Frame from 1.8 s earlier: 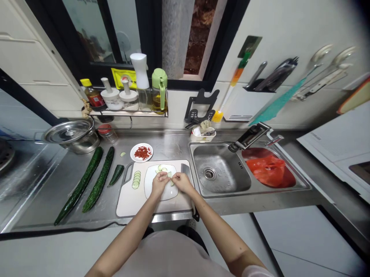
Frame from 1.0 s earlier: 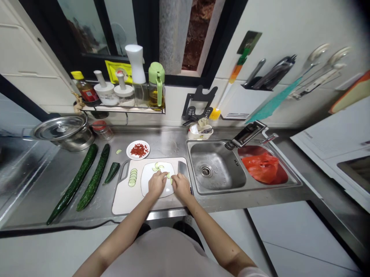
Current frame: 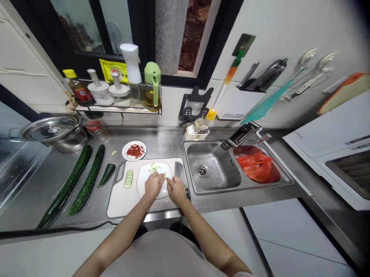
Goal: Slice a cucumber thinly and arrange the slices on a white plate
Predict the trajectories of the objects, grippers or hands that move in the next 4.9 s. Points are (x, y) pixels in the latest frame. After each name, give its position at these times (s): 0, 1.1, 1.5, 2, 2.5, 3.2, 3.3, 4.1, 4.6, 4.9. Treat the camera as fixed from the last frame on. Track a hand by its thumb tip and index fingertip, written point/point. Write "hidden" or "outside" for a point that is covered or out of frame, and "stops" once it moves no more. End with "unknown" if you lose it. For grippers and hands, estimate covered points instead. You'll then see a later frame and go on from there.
thin cucumber slice: (127, 185) (127, 185) (127, 185) (127, 185) (127, 185) (127, 185) (127, 185) (122, 185) (144, 176) (148, 176)
left hand: (164, 177)/(164, 175) (165, 177)/(165, 174) (165, 177)/(165, 174) (164, 177)/(165, 174) (157, 180)/(159, 175) (125, 187)/(122, 184) (127, 185)/(122, 184) (127, 182)/(125, 183) (143, 175)/(140, 174) (147, 175)/(145, 174)
right hand: (169, 183)/(166, 178) (169, 183)/(166, 178) (169, 183)/(166, 178) (169, 183)/(166, 178) (170, 180)/(168, 176) (169, 179)/(166, 175) (169, 179)/(166, 175) (170, 180)/(167, 177) (152, 174)/(150, 170) (152, 173)/(149, 171)

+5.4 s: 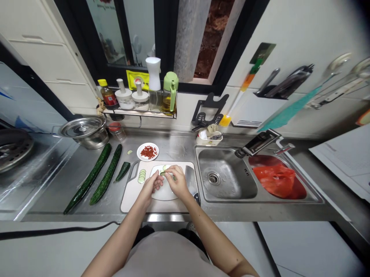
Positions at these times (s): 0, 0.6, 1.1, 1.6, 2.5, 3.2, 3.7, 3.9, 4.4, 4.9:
thin cucumber slice: (162, 174) (163, 171) (163, 171) (163, 171) (166, 171) (175, 179) stops
left hand: (159, 170)/(163, 179) (163, 173)/(162, 172) (164, 173)/(162, 170) (164, 172)/(162, 170) (168, 174)/(164, 168) (172, 180)/(171, 179) (173, 182)/(173, 181) (173, 182)/(173, 181) stops
right hand: (167, 173)/(164, 172) (166, 176)/(164, 175) (166, 174)/(165, 177) (166, 173)/(165, 176) (170, 174)/(170, 174) (178, 178)/(177, 179) (179, 178)/(178, 179) (179, 178)/(178, 179) (178, 178)/(178, 176) (180, 176)/(180, 176)

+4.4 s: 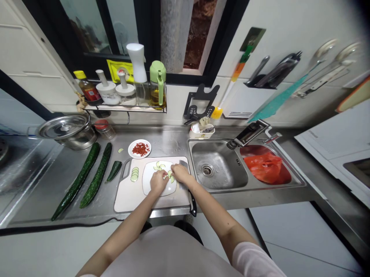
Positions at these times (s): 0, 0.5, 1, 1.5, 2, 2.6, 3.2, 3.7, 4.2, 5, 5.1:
left hand: (166, 176)/(167, 176) (169, 175)/(168, 176) (168, 175)/(168, 176) (168, 174)/(167, 175) (169, 174)/(167, 175) (169, 174)/(167, 176) (169, 174)/(167, 176) (169, 175)/(167, 177) (168, 174)/(167, 176) (131, 180)/(129, 177) (129, 180)/(128, 178)
right hand: (172, 173)/(172, 171) (173, 171)/(174, 170) (176, 173)/(176, 173) (178, 172)/(177, 172) (177, 174)/(177, 173) (175, 177)/(176, 176) (174, 178)/(176, 178) (174, 180)/(176, 179) (175, 177)/(177, 177) (182, 174)/(181, 176) (181, 174)/(180, 176)

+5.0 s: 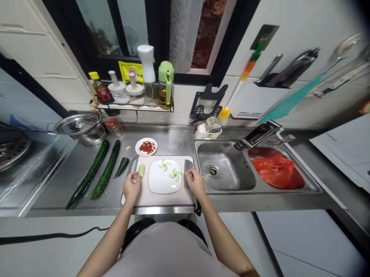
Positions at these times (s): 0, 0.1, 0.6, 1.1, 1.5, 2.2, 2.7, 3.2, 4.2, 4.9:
thin cucumber slice: (140, 175) (140, 175) (139, 175) (139, 175) (139, 175) (160, 170) (160, 169) (160, 168) (163, 176) (163, 181)
left hand: (137, 176)/(136, 173) (136, 176)/(134, 174) (138, 175)/(136, 175) (139, 175)/(137, 174) (139, 175)/(137, 174) (160, 171)/(158, 168) (157, 165)/(157, 167) (161, 169)/(158, 163) (163, 178)/(161, 171) (164, 181)/(163, 176)
right hand: (187, 172)/(187, 175) (186, 173)/(185, 175) (184, 175)/(183, 177) (184, 176)/(183, 178) (183, 177)/(182, 179) (164, 169)/(162, 169) (164, 169)/(162, 170) (164, 171)/(163, 172) (166, 180)/(165, 181) (166, 183)/(165, 185)

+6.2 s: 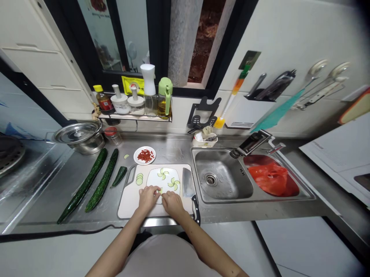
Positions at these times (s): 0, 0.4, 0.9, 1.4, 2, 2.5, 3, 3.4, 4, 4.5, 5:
thin cucumber slice: (139, 182) (139, 182) (139, 182) (137, 181) (134, 182) (146, 176) (155, 177) stops
left hand: (159, 192)/(160, 191) (159, 192)/(160, 190) (140, 184)/(141, 185) (137, 181)/(135, 181) (138, 181)/(136, 181) (147, 176)/(146, 175) (157, 178)/(154, 175) (154, 171)/(157, 179) (158, 176)/(157, 179) stops
right hand: (164, 198)/(163, 199) (164, 198)/(163, 197) (168, 192)/(165, 190) (170, 191)/(167, 189) (169, 192)/(167, 190) (164, 181)/(162, 177) (159, 176)/(157, 177) (161, 175)/(158, 175) (160, 177)/(158, 178) stops

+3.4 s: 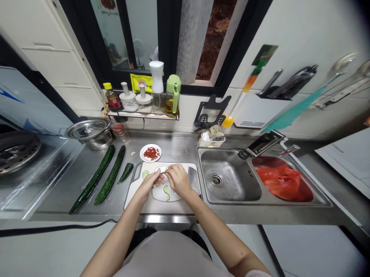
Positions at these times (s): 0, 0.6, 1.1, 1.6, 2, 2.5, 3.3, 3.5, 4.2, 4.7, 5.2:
thin cucumber slice: (162, 173) (163, 171) (163, 171) (163, 174) (164, 176) (165, 188) (164, 191) stops
left hand: (161, 169)/(163, 177) (164, 175)/(163, 177) (165, 175)/(164, 174) (165, 176)/(164, 176) (166, 178)/(164, 172) (166, 189)/(164, 186) (164, 193)/(165, 192) stops
right hand: (167, 174)/(164, 173) (166, 175)/(165, 176) (166, 175)/(166, 177) (166, 177)/(166, 178) (166, 179)/(167, 180) (169, 187)/(167, 188) (167, 190)/(168, 191) (167, 189)/(168, 191) (169, 189)/(168, 190) (170, 188)/(169, 189) (172, 189)/(171, 188)

